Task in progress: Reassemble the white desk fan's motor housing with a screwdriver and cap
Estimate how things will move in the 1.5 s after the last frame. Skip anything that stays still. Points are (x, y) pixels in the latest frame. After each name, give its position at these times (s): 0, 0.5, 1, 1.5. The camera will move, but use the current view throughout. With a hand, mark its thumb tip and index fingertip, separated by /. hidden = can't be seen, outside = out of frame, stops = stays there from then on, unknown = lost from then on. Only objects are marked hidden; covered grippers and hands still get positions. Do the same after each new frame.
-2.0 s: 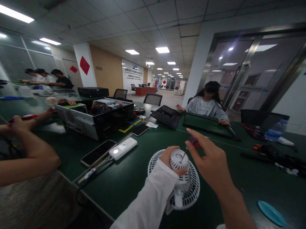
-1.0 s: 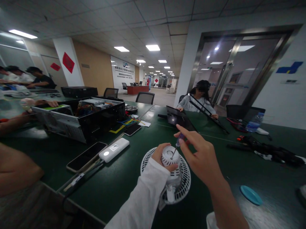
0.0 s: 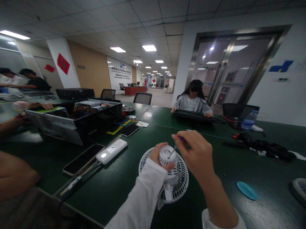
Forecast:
small screwdriver with purple handle: (175, 148) (174, 142) stops
right hand: (175, 136)/(174, 136) (173, 137)/(170, 125) (177, 139)/(173, 123) (178, 137)/(174, 125)

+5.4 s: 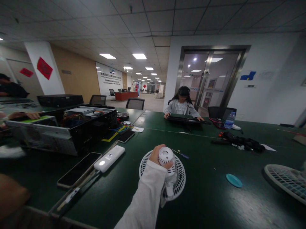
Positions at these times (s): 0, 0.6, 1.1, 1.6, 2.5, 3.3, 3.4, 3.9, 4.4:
round turquoise cap: (234, 181) (234, 181) (231, 182) (166, 149) (164, 153) stops

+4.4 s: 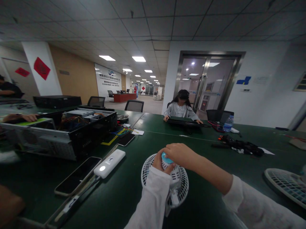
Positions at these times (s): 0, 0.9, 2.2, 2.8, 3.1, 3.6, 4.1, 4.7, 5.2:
right hand: (166, 155)/(165, 153) (169, 156)/(167, 156) (173, 161)/(167, 156) (167, 150)/(172, 154) (174, 158)/(169, 154) (167, 152)/(171, 154) (174, 159)/(168, 157) unknown

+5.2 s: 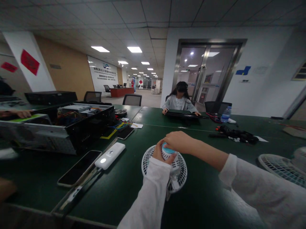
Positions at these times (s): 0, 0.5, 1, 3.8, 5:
white desk fan with motor housing: (167, 165) (167, 165) (167, 165) (262, 161) (268, 175)
left hand: (173, 155)/(164, 141) (173, 156)/(160, 138) (172, 155)/(158, 137) (282, 181)/(282, 174) (257, 182)/(233, 166)
right hand: (166, 145)/(165, 144) (173, 148)/(165, 146) (164, 142)/(167, 143) unknown

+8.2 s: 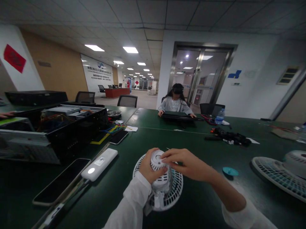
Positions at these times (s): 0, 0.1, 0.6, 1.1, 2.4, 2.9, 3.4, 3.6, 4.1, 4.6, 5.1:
small screwdriver with purple handle: (177, 152) (177, 152) (179, 140) (168, 139) (162, 146) (164, 145) (161, 147) stops
right hand: (170, 161)/(163, 161) (178, 152)/(173, 150) (180, 143)/(181, 142) (172, 131)/(172, 125) (163, 139)/(158, 131) (162, 139)/(159, 132) (160, 141)/(154, 132) stops

